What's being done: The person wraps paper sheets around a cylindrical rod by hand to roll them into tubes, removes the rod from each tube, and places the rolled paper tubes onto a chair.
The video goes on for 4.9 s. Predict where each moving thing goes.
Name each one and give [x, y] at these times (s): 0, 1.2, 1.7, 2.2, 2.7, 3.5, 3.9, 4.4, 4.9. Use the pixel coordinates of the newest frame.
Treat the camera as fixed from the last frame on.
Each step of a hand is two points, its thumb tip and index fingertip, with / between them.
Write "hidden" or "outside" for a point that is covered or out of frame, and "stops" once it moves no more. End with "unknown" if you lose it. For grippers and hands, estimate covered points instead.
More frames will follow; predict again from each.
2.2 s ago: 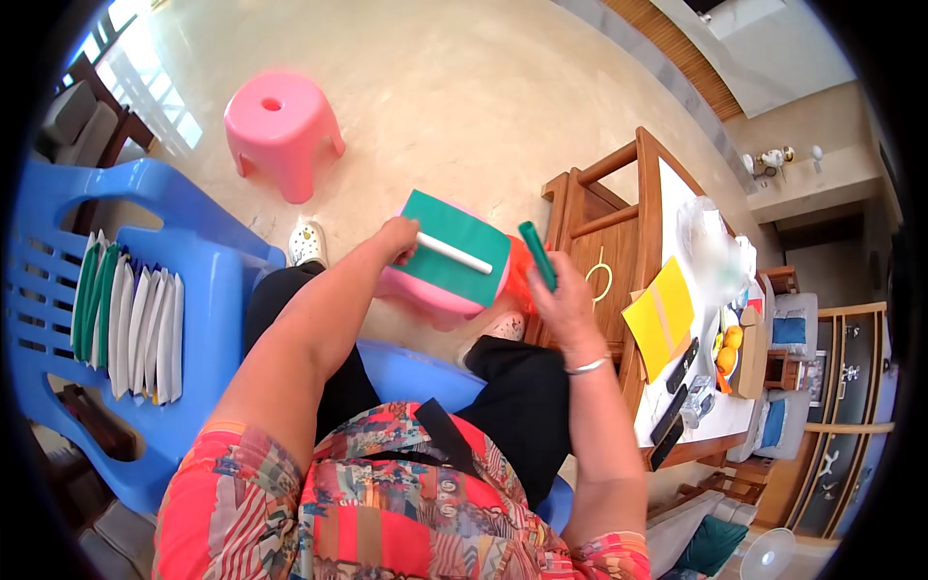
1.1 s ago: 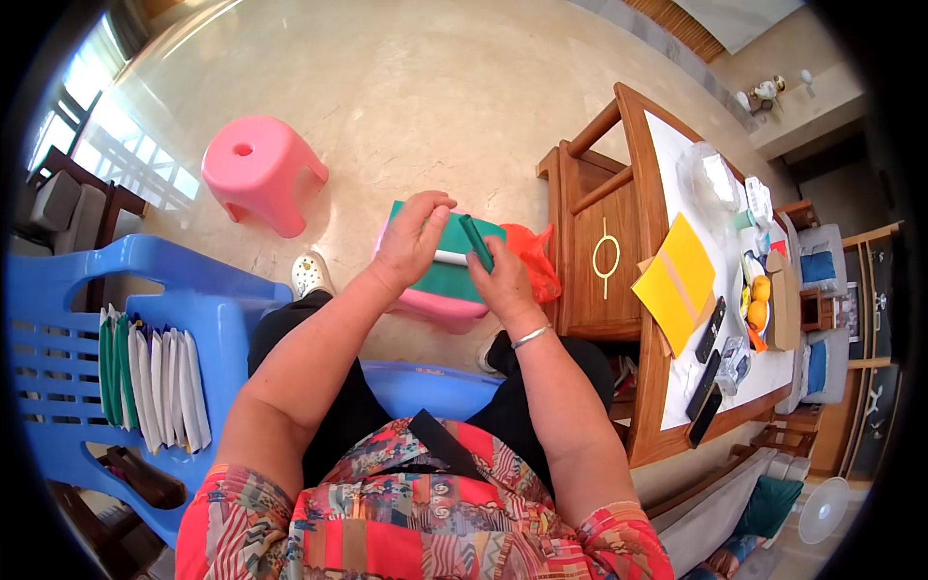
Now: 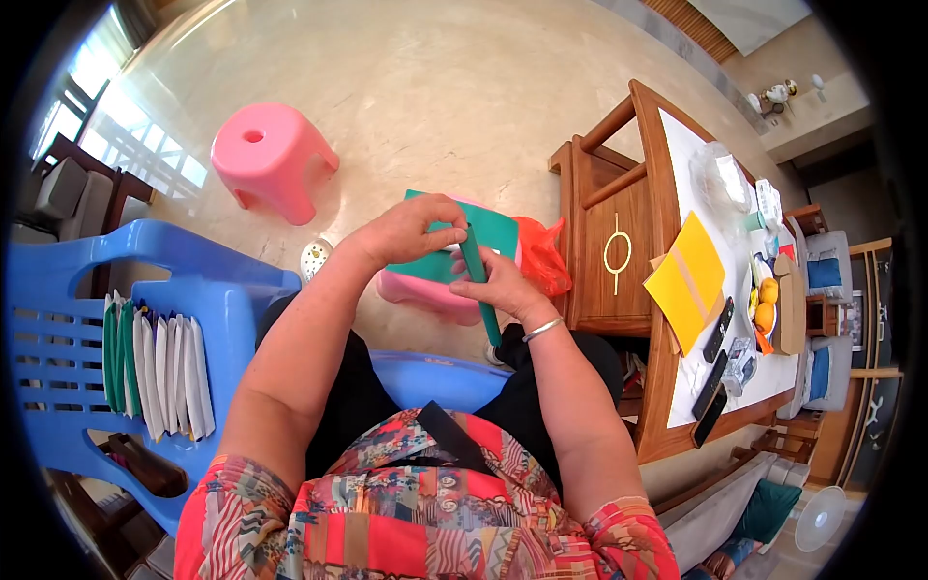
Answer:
green paper tube: [480, 281] [502, 253] [503, 249] [491, 248] [488, 252] [502, 245] [489, 248] [483, 243] [494, 157]
left hand: [460, 238]/[457, 232] [489, 233]/[503, 213] [490, 232]/[493, 209] [474, 228]/[474, 218] [474, 235]/[474, 223] [486, 239]/[492, 217] [476, 240]/[470, 231] [461, 215]/[453, 215] [400, 174]/[408, 185]
right hand: [452, 288]/[456, 255] [475, 242]/[474, 236] [475, 241]/[479, 238] [469, 247]/[474, 239] [465, 254]/[470, 244] [476, 242]/[479, 235] [469, 251]/[477, 241] [477, 255]/[482, 245] [515, 230]/[530, 199]

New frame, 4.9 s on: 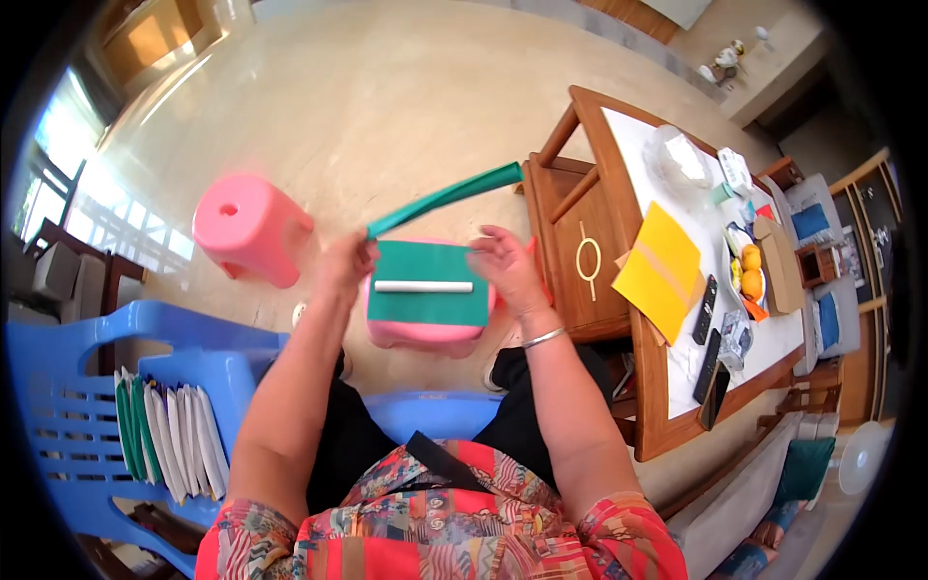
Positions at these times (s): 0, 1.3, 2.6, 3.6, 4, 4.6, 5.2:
green paper tube: [442, 196] [471, 285] [420, 209] [424, 223] [436, 223] [375, 220] [129, 426]
left hand: [360, 229]/[369, 238] [441, 279]/[454, 258] [340, 211]/[345, 218] [346, 209]/[354, 213] [360, 223]/[358, 219] [303, 245]/[299, 244] [136, 475]/[136, 475]
right hand: [471, 261]/[482, 229] [435, 289]/[442, 282] [515, 232]/[517, 227] [495, 247]/[497, 243] [511, 235]/[509, 236] [513, 237]/[514, 232] [480, 265]/[483, 263]

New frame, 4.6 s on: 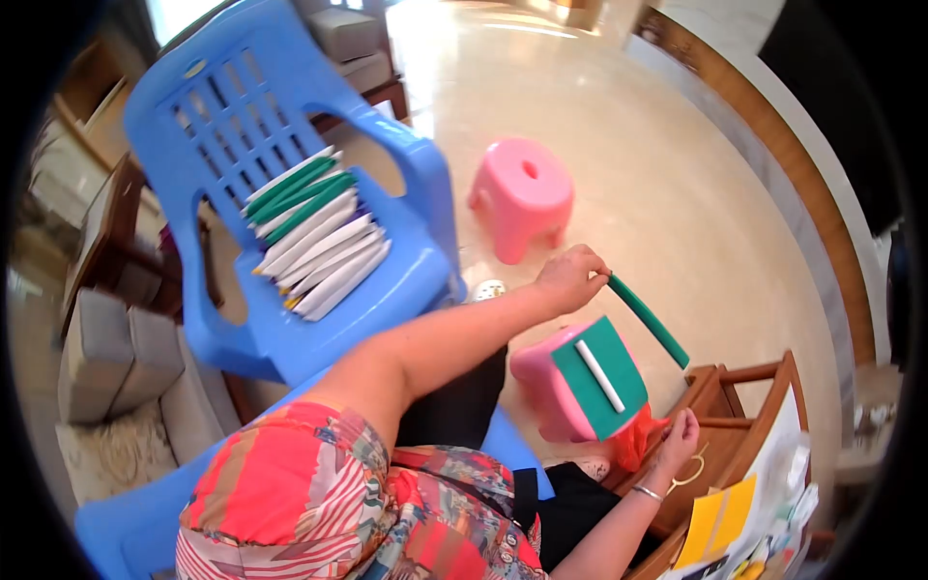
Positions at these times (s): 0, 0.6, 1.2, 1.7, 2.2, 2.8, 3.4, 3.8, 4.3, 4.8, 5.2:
white cylindrical rod: [600, 376] [600, 376] [600, 377] [598, 378] [621, 347] [660, 294] [656, 288] [659, 293] [650, 304] [648, 308] [592, 372]
green paper tube: [648, 318] [292, 186] stops
left hand: [604, 280]/[599, 275] [253, 214]/[251, 212] [444, 220]/[452, 207] [584, 369]/[598, 360] [601, 346]/[603, 336] [643, 316]/[643, 303] [641, 311]/[640, 298] [639, 312]/[638, 297] [631, 314]/[628, 301] [629, 315]/[625, 304] [583, 358]/[588, 353]
right hand: [684, 412]/[685, 409] [650, 406]/[650, 406] [624, 410]/[627, 408] [591, 424]/[604, 416] [587, 422]/[598, 411] [703, 575]/[705, 578] outside [705, 568]/[700, 573] [586, 410]/[601, 399] [576, 413]/[580, 409] [583, 411]/[584, 411]

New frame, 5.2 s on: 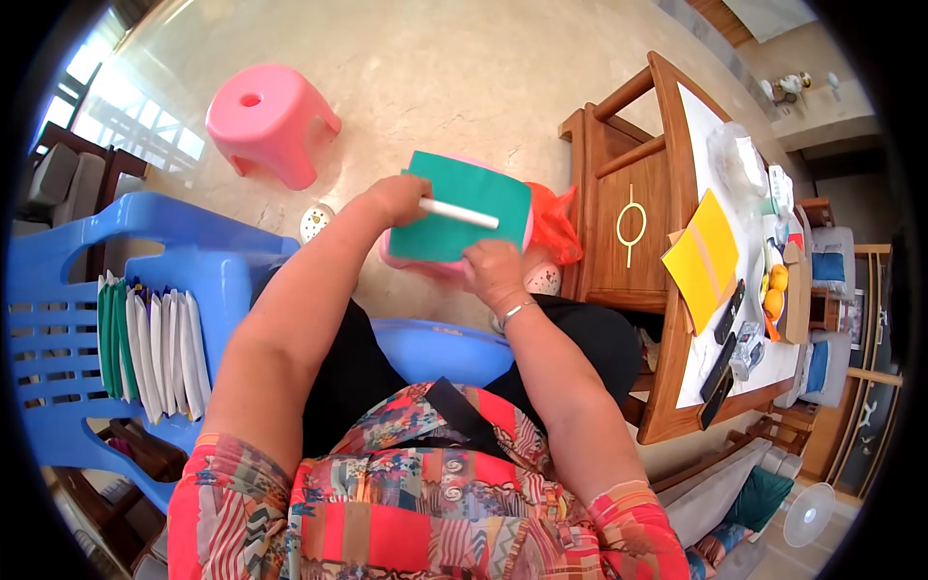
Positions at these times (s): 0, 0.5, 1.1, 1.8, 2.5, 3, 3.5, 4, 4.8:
white cylindrical rod: [451, 212] [440, 234] [434, 227] hidden hidden hidden hidden hidden hidden
left hand: [421, 213]/[424, 203] [401, 231]/[418, 225] [390, 182]/[405, 179] [400, 215]/[405, 211] [418, 226]/[425, 216] stops
right hand: [469, 259]/[470, 258] [469, 248]/[471, 247] [473, 239]/[475, 237] [476, 233]/[478, 231] [476, 230]/[483, 228] [471, 244]/[480, 232] [472, 246]/[481, 236] stops

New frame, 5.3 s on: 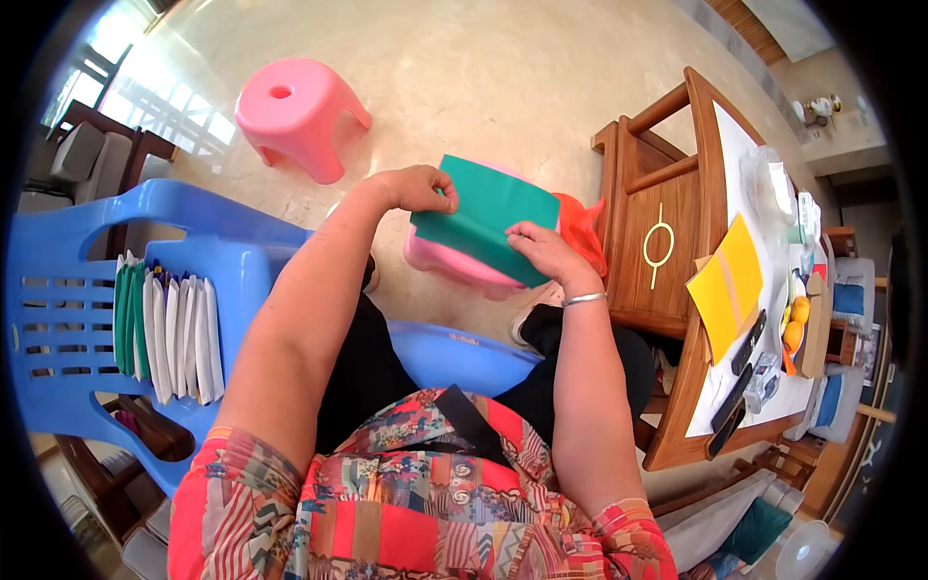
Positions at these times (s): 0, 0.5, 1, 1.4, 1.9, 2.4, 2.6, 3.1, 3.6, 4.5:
white cylindrical rod: hidden hidden hidden hidden hidden hidden [492, 210] [504, 214] [562, 203] [488, 214]
green paper sheet: [481, 239] [485, 232] [489, 223] [491, 220] [493, 213] [499, 213] [497, 215] [509, 217] [595, 207] [569, 204]
left hand: [452, 212]/[448, 208] [454, 200]/[448, 187] [459, 183]/[451, 173] [459, 179]/[457, 169] [460, 174]/[456, 170] [472, 172]/[456, 176] [485, 185]/[461, 193] [479, 156]/[472, 190] [503, 176]/[505, 202] [448, 188]/[448, 203]
right hand: [503, 242]/[507, 235] [512, 234]/[513, 231] [515, 226]/[516, 226] [509, 229]/[509, 220] [506, 235]/[509, 219] [502, 231]/[505, 224] [490, 231]/[500, 210] [513, 234]/[517, 213] [559, 204]/[558, 192] [570, 220]/[572, 197]

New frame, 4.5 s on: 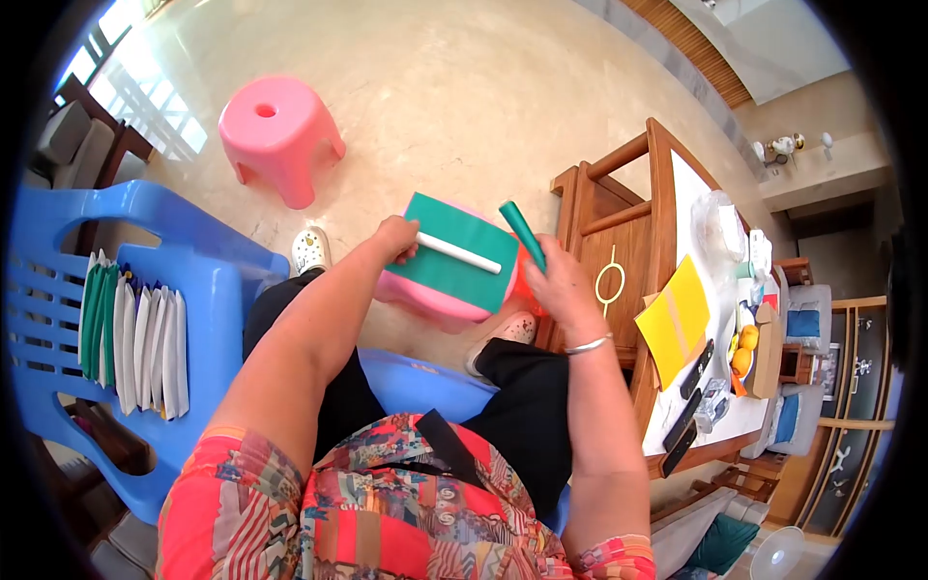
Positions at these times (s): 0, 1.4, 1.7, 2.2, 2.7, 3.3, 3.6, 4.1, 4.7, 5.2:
green paper sheet: [531, 246] [476, 249] [478, 268] [480, 272] [489, 267] [511, 253] [505, 246] [494, 250] [488, 250] [486, 244]
left hand: [417, 225]/[416, 239] [465, 219]/[452, 230] [466, 229]/[456, 225] [471, 222]/[459, 225] [482, 229]/[484, 220] [502, 232]/[518, 218] [501, 231]/[509, 216] [488, 237]/[487, 228] [485, 229]/[474, 233] [477, 216]/[469, 219]
right hand: [531, 261]/[534, 241] [475, 268]/[485, 241] [459, 270]/[472, 242] [448, 274]/[456, 272] [456, 260]/[464, 261] [477, 239]/[480, 243] [474, 243]/[478, 240] [469, 247]/[474, 242] [461, 249]/[470, 240] [466, 253]/[473, 247]

